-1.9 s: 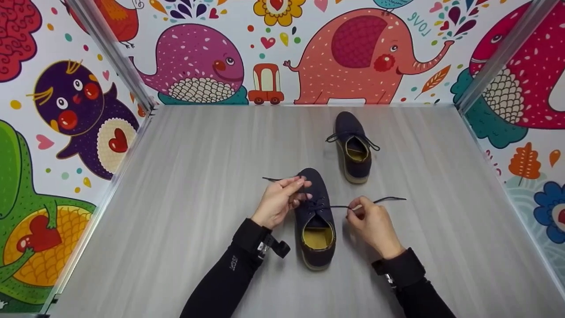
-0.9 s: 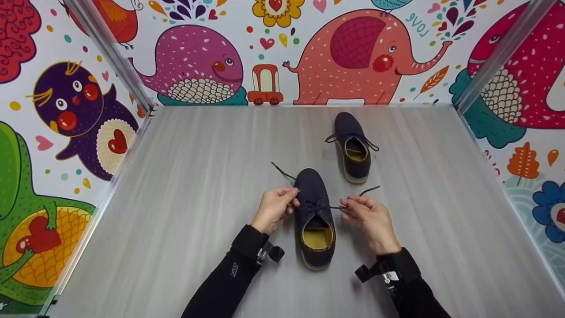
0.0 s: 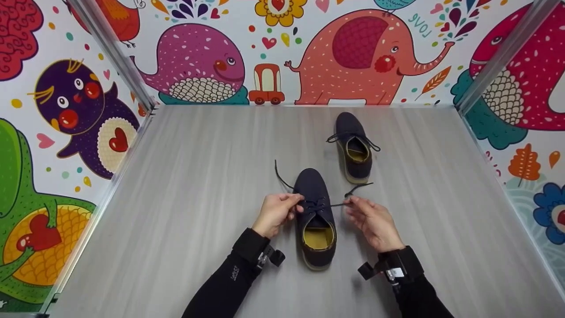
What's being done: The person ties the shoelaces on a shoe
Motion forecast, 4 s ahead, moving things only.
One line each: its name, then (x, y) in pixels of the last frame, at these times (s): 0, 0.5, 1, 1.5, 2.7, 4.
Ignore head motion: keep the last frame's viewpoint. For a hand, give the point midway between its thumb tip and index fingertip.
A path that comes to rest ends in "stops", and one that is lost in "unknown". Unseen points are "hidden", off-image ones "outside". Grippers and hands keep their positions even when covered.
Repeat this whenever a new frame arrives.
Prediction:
navy shoelace: (314, 205) (310, 200) (303, 197) (304, 201) (302, 194) (300, 209)
left hand: (302, 201) (305, 203) (305, 204) (305, 202) (293, 201) (261, 236)
right hand: (350, 202) (303, 176) (289, 189) (303, 207) (312, 205) (318, 200)

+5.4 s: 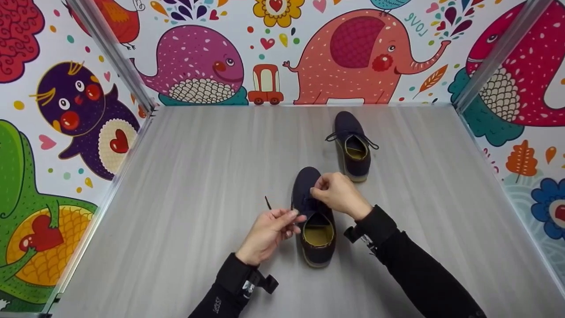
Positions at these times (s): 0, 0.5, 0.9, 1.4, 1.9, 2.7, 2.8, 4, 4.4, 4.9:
left hand: (298, 218) (305, 222) (300, 220) (314, 214) (316, 222) (305, 210) (304, 211) stops
right hand: (315, 196) (315, 196) (315, 196) (315, 196) (315, 195) (314, 221) (314, 223) (312, 206) (311, 209) (317, 211)

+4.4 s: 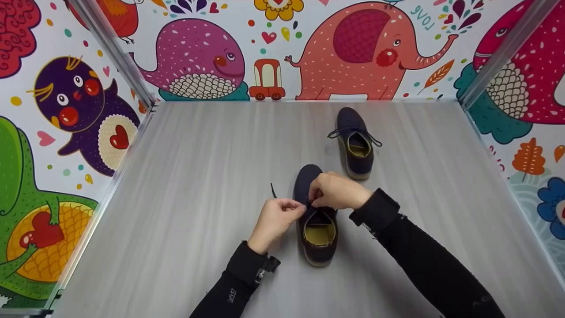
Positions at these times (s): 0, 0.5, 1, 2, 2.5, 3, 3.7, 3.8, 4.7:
left hand: (305, 213) (306, 215) (314, 219) (312, 203) (311, 207) (312, 207) (299, 209) stops
right hand: (312, 208) (318, 209) (320, 202) (318, 202) (317, 206) (325, 209) (337, 214) (339, 214) (343, 210)

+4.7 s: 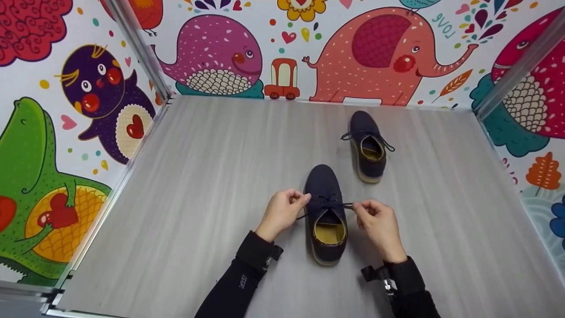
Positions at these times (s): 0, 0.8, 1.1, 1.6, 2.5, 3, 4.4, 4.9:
left hand: (309, 204) (306, 209) (301, 202) (290, 206) (285, 202) (287, 207) (284, 208) (289, 209)

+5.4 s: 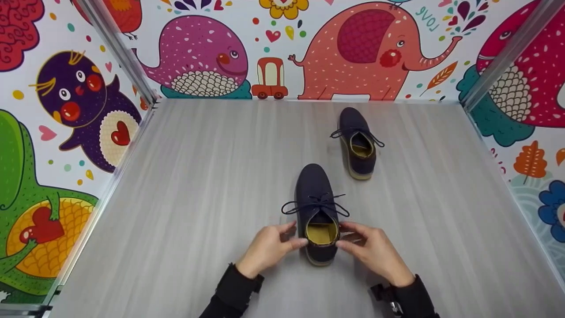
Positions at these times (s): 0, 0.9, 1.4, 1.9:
navy shoe with yellow lining: (317, 214) (312, 191) (306, 157) (305, 147)
left hand: (300, 234) (303, 211) (298, 173) (297, 162)
right hand: (338, 237) (329, 214) (319, 176) (316, 165)

